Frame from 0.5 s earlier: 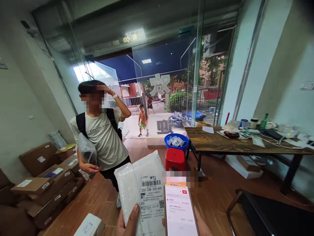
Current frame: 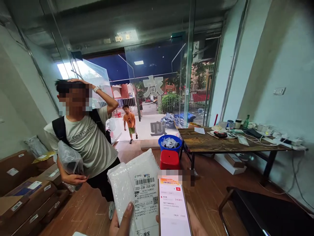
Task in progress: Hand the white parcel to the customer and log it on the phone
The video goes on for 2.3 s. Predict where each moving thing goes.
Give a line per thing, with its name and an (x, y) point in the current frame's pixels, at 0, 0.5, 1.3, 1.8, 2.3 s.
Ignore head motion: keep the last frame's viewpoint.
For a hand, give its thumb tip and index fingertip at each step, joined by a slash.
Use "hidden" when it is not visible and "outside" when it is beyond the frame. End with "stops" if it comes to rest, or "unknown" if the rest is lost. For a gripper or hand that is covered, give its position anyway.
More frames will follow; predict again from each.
white plastic parcel with shipping label: (139, 202) (135, 193) (134, 189) (134, 188) hidden
smartphone: hidden (167, 207) (168, 207) (167, 210) (166, 213)

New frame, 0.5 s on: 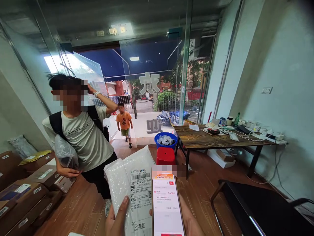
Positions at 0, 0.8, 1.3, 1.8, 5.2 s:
white plastic parcel with shipping label: (132, 192) (132, 188) (131, 187) hidden (109, 141)
smartphone: (166, 205) (166, 205) (166, 208) (165, 211) (159, 199)
left hand: (126, 197)/(122, 191) (128, 193)/(124, 188) (125, 190)/(121, 187) unknown

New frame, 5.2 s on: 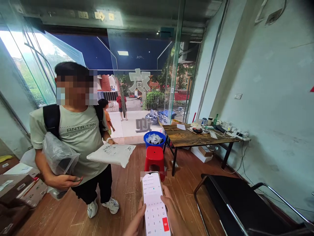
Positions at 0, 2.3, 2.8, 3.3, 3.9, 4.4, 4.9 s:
smartphone: (155, 206) (149, 189) (145, 193) (141, 198) (154, 205) stops
left hand: (143, 203)/(150, 197) (138, 204)/(143, 178) unknown

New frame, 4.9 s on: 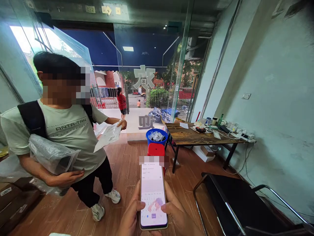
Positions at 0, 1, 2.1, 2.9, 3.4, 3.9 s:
smartphone: (153, 194) (154, 197) (154, 199) (153, 200) (153, 200) (156, 199)
left hand: (144, 202)/(145, 177) (148, 207)/(143, 182) (148, 213)/(143, 184) (149, 199)/(143, 184) (146, 204)/(144, 183) (148, 208)/(145, 186)
right hand: (161, 207)/(153, 179) (156, 206)/(153, 181) (158, 207)/(153, 183) (160, 206)/(152, 184) (162, 204)/(153, 183) (161, 186)/(157, 176)

